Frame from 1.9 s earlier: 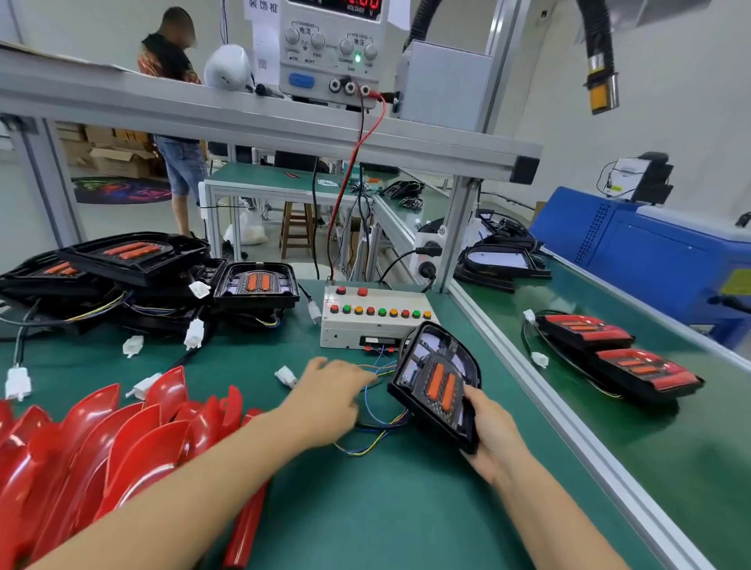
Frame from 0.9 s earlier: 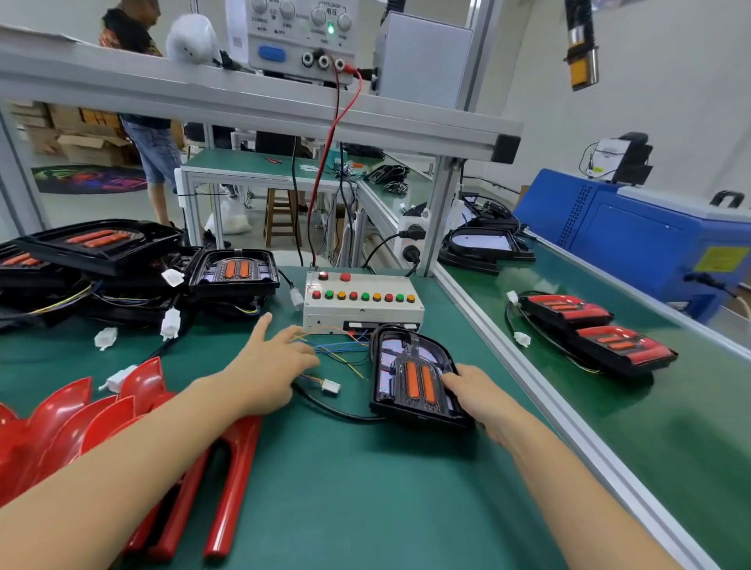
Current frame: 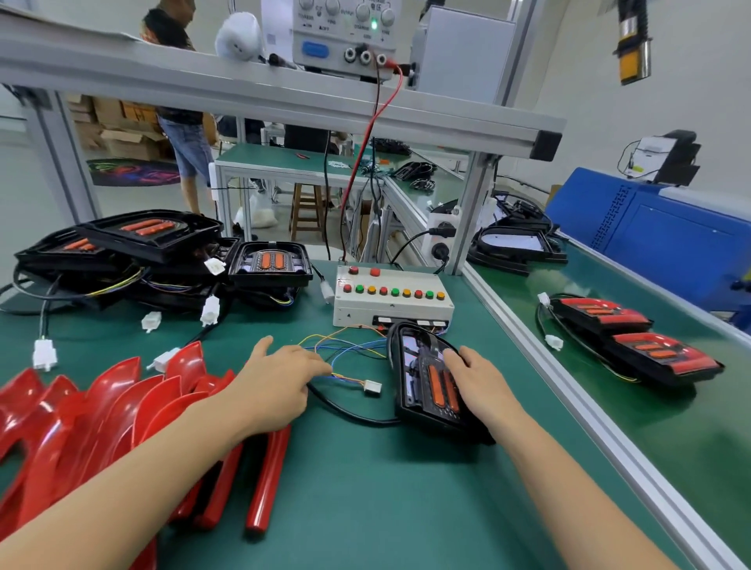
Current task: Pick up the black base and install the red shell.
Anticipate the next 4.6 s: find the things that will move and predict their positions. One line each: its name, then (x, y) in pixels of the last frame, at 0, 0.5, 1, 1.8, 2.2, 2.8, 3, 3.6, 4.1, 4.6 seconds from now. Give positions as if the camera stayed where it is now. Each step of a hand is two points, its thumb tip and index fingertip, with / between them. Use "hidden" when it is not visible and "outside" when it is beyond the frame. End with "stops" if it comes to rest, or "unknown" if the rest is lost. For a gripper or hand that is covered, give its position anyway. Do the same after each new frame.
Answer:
black tail light base: (434, 382) (422, 387) (422, 387) (422, 387) (422, 387) (437, 383) (441, 384) (436, 385) (425, 397) (430, 398)
curved red shell: (223, 482) (223, 482) (222, 460) (330, 353) (389, 327) (459, 344) (466, 351) (465, 356) (451, 359) (457, 369)
left hand: (298, 376)/(339, 359) (267, 363)/(296, 341) (270, 422)/(302, 398) (305, 319)/(329, 315) (353, 309)/(367, 276) (416, 358)/(410, 354) (408, 371)/(410, 360) (388, 375)/(410, 328) (420, 320)/(412, 324) (421, 322)/(416, 332)
right hand: (446, 348)/(454, 372) (371, 339)/(371, 323) (279, 421)/(290, 403) (337, 364)/(318, 352) (392, 346)/(381, 332) (455, 363)/(454, 357) (461, 371)/(462, 359) (454, 383)/(459, 350) (443, 391)/(448, 347) (447, 402)/(435, 389)

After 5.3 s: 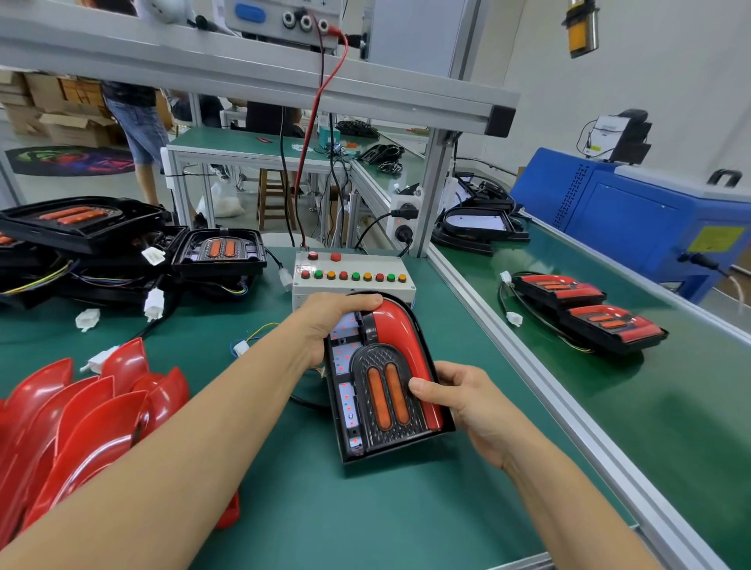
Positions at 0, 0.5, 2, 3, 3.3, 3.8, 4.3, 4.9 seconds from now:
black tail light base: (384, 380) (417, 358) (390, 363) (382, 369) stops
curved red shell: (410, 350) (445, 347) (415, 341) (430, 363) stops
curved red shell: hidden hidden hidden outside outside outside (61, 270) (219, 302)
black cable with white plug: hidden (318, 408) (303, 411) stops
left hand: (385, 307)/(381, 311) (362, 342)/(371, 333) (134, 327)/(173, 304) outside outside outside (36, 206)/(50, 190) (201, 248)/(195, 232)
right hand: (407, 384)/(401, 376) (436, 363)/(425, 369) (428, 355)/(417, 332) (221, 393)/(194, 380) (184, 397)/(155, 377) (191, 403)/(165, 386) (195, 381)/(182, 346) (229, 353)/(220, 321)

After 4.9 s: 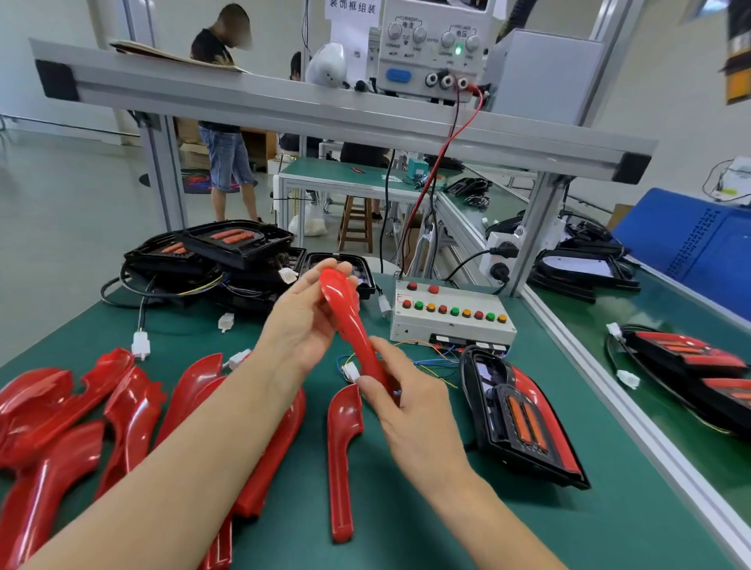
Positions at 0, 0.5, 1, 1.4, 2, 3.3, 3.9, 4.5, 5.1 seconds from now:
black tail light base: (521, 416) (521, 416) (521, 416) (512, 409) (502, 402) (529, 397) (532, 385) stops
curved red shell: (544, 415) (544, 415) hidden hidden hidden (543, 383) (541, 364) (549, 365) (550, 365)
curved red shell: (351, 326) (386, 337) (515, 338) (526, 364) (506, 381) (475, 389) (467, 377) stops
black cable with white plug: (433, 445) (433, 445) (433, 445) (433, 445) (433, 445) (433, 445) (472, 451) stops
left hand: (337, 275)/(337, 261) (380, 294)/(386, 273) (432, 313)/(441, 315) (489, 365)/(486, 366) (462, 332)/(466, 340) (483, 346)/(478, 343) (465, 323)/(458, 324) (473, 333)/(470, 330) (469, 332)/(467, 334)
right hand: (357, 374)/(351, 343) (375, 381)/(383, 333) (520, 364)/(515, 344) (536, 388)/(525, 377) (515, 414)/(513, 372) (470, 454)/(481, 404) (513, 428)/(487, 417) (503, 442)/(491, 416) (494, 434)/(492, 413)

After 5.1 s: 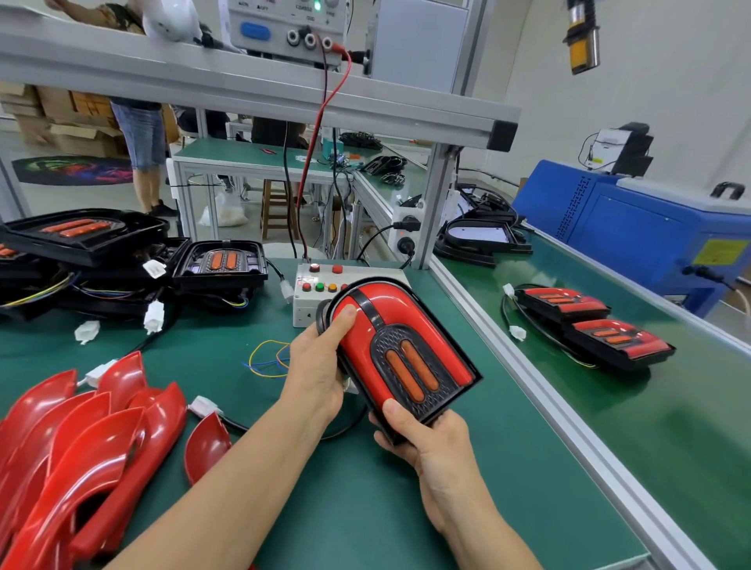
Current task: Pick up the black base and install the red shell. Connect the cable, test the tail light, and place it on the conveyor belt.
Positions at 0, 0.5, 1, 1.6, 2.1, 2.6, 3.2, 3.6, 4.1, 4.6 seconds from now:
black tail light base: (401, 356) (404, 349) (418, 342) (439, 378) (482, 365) (551, 272) (548, 237) (530, 307) (518, 366) (530, 361)
curved red shell: (429, 331) (433, 326) (447, 321) (478, 379) (523, 365) (587, 266) (583, 230) (567, 306) (550, 362) (546, 354)
curved red shell: (361, 356) (367, 343) (380, 332) (403, 356) (451, 343) (525, 249) (524, 220) (505, 288) (487, 348) (492, 348)
black cable with white plug: (340, 431) (345, 427) (249, 431) (259, 414) (371, 429) (412, 373) (417, 380) (412, 377) (402, 402) (397, 333)
left hand: (358, 309)/(357, 311) (381, 330)/(375, 314) (396, 364)/(392, 334) (414, 351)/(433, 339) (362, 428)/(355, 406) (344, 384)/(347, 396) (338, 398)/(358, 392) (322, 402)/(340, 398) (348, 376)/(375, 381) (407, 393)/(429, 391)
right hand: (381, 407)/(384, 386) (386, 407)/(387, 376) (391, 393)/(389, 367) (494, 364)/(418, 349) (532, 345)/(480, 330) (600, 235)/(546, 242) (595, 198)/(547, 214) (561, 281)/(530, 287) (536, 344)/(524, 362) (432, 312)/(427, 302)

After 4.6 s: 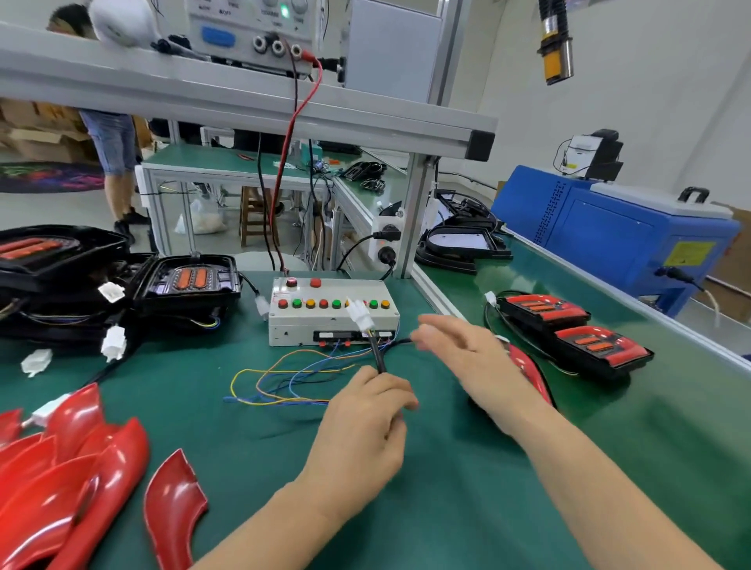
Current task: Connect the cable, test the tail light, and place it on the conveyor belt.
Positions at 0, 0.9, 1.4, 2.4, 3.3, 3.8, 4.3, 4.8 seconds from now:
black tail light base: (524, 378) (524, 378) (524, 378) (524, 378) (499, 370) (482, 376) (456, 366) (454, 369)
curved red shell: (530, 371) (530, 371) (530, 371) (530, 371) (521, 350) (513, 365) (486, 361) (485, 362)
curved red shell: (477, 364) (488, 364) (488, 364) (488, 364) (488, 359) (455, 364) (427, 357) (425, 360)
white test connector with coloured wires: hidden (339, 400) (339, 340) (306, 367) (299, 366) stops
black cable with white plug: (378, 353) (417, 443) (405, 427) (360, 404) (395, 450) stops
left hand: (390, 419)/(413, 416) (334, 393)/(335, 400) (333, 345)/(344, 343) (293, 366)/(305, 365) (279, 332)/(286, 302) (281, 332)/(285, 302) (278, 333)/(281, 293) (276, 326)/(284, 296)
right hand: (414, 331)/(408, 320) (387, 367)/(384, 369) (374, 343)/(369, 343) (348, 411)/(355, 356) (500, 358)/(531, 351) (485, 379)/(511, 382) (488, 356)/(463, 357) (493, 357)/(465, 357)

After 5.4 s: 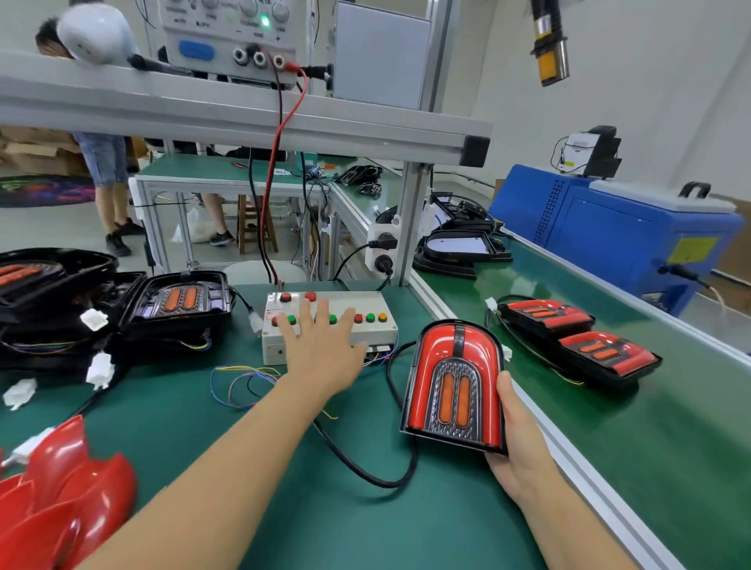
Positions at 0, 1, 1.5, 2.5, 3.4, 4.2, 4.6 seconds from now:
left hand: (362, 333)/(349, 298) (398, 347)/(362, 303) (399, 355)/(368, 308) (389, 356)/(368, 311) (378, 348)/(364, 298) (380, 353)/(372, 306) (376, 351)/(371, 306)

